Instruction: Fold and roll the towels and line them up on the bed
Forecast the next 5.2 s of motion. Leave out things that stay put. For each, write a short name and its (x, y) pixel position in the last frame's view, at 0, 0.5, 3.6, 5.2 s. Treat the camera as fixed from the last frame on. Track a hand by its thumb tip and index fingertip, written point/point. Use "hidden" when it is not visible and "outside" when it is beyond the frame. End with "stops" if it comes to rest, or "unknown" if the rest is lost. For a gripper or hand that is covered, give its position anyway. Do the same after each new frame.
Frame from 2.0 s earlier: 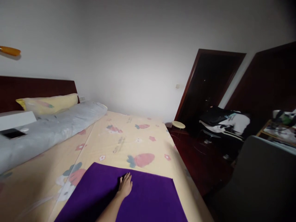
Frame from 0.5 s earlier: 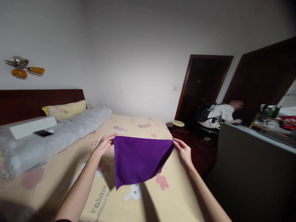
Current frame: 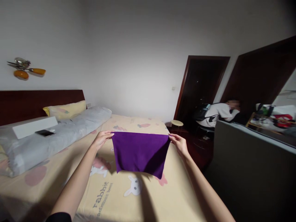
purple towel: (140, 152) (139, 154) (139, 175) (138, 186)
left hand: (115, 135)/(115, 132) (115, 136)/(113, 135) (132, 180)/(134, 172) (109, 206)/(112, 204)
right hand: (169, 136)/(168, 134) (167, 137)/(169, 139) (138, 186)/(139, 177) (164, 212)/(162, 207)

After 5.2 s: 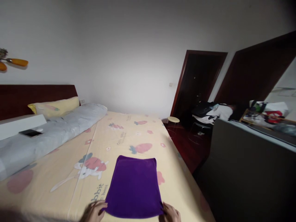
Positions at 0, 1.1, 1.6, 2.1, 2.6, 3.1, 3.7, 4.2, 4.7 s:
left hand: (104, 209)/(108, 206) (109, 193)/(109, 196) (129, 205)/(135, 191) (108, 205)/(117, 194) (103, 211)/(110, 204) (111, 190)/(112, 182) (107, 205)/(114, 191) (106, 195)/(107, 195) (125, 206)/(129, 191)
right hand: (162, 212)/(159, 207) (160, 195)/(162, 200) (137, 205)/(135, 191) (159, 208)/(154, 197) (163, 213)/(158, 207) (156, 192)/(155, 184) (156, 207)/(153, 194) (163, 200)/(159, 198) (141, 207)/(138, 192)

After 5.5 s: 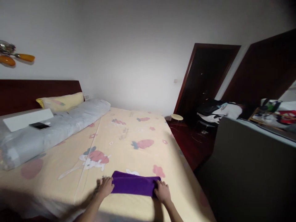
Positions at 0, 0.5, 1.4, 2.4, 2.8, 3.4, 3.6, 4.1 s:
purple towel: (135, 184) (134, 184) (136, 173) (137, 159) (139, 181) (166, 174) (173, 157) (181, 165)
left hand: (110, 185)/(113, 180) (120, 197)/(127, 183) (127, 179)/(133, 169) (125, 177)/(127, 171) (136, 203)/(137, 191) (128, 210)/(131, 190) (132, 208)/(132, 191) (128, 210)/(133, 193)
right hand: (158, 189)/(155, 183) (145, 199)/(143, 186) (142, 178)/(139, 169) (149, 151)/(148, 148) (144, 168)/(141, 163) (175, 158)/(172, 154) (185, 137)/(181, 134) (199, 183)/(191, 174)

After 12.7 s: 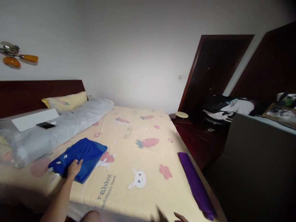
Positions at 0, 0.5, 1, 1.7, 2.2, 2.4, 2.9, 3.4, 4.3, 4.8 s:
royal blue towel: (80, 155) (131, 194) (139, 199) (154, 201) (154, 210) (155, 212) (159, 218) (154, 183) (144, 178) (142, 184)
left hand: (84, 156)/(82, 160) (150, 183)/(147, 185) (155, 199)/(153, 191) (139, 187)/(138, 174) (128, 197)/(132, 191) (128, 196)/(131, 193) (113, 200)/(114, 197) (108, 153)/(110, 151) (98, 185)/(100, 188) (100, 183)/(101, 183)

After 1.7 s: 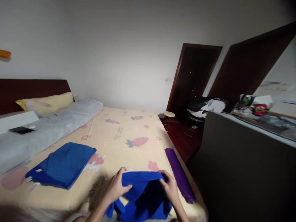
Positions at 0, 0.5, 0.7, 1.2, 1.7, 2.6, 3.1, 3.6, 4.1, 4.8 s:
royal blue towel: (141, 194) (142, 203) (143, 204) (146, 209) (141, 177) (134, 175) (132, 181) (133, 177) (132, 171) (131, 168)
left hand: (127, 183)/(127, 171) (117, 194)/(121, 188) (117, 193)/(120, 190) (102, 199)/(103, 197) (97, 153)/(98, 152) (86, 188)/(89, 192) (88, 186)/(89, 186) (97, 176)/(97, 171) (95, 160)/(97, 159) (110, 159)/(113, 153)
right hand: (159, 179)/(156, 175) (172, 196)/(164, 187) (173, 193)/(172, 193) (185, 193)/(183, 191) (180, 159)/(179, 160) (173, 194)/(169, 193) (179, 184)/(179, 182) (173, 177)/(171, 171) (169, 162)/(167, 161) (151, 161)/(150, 156)

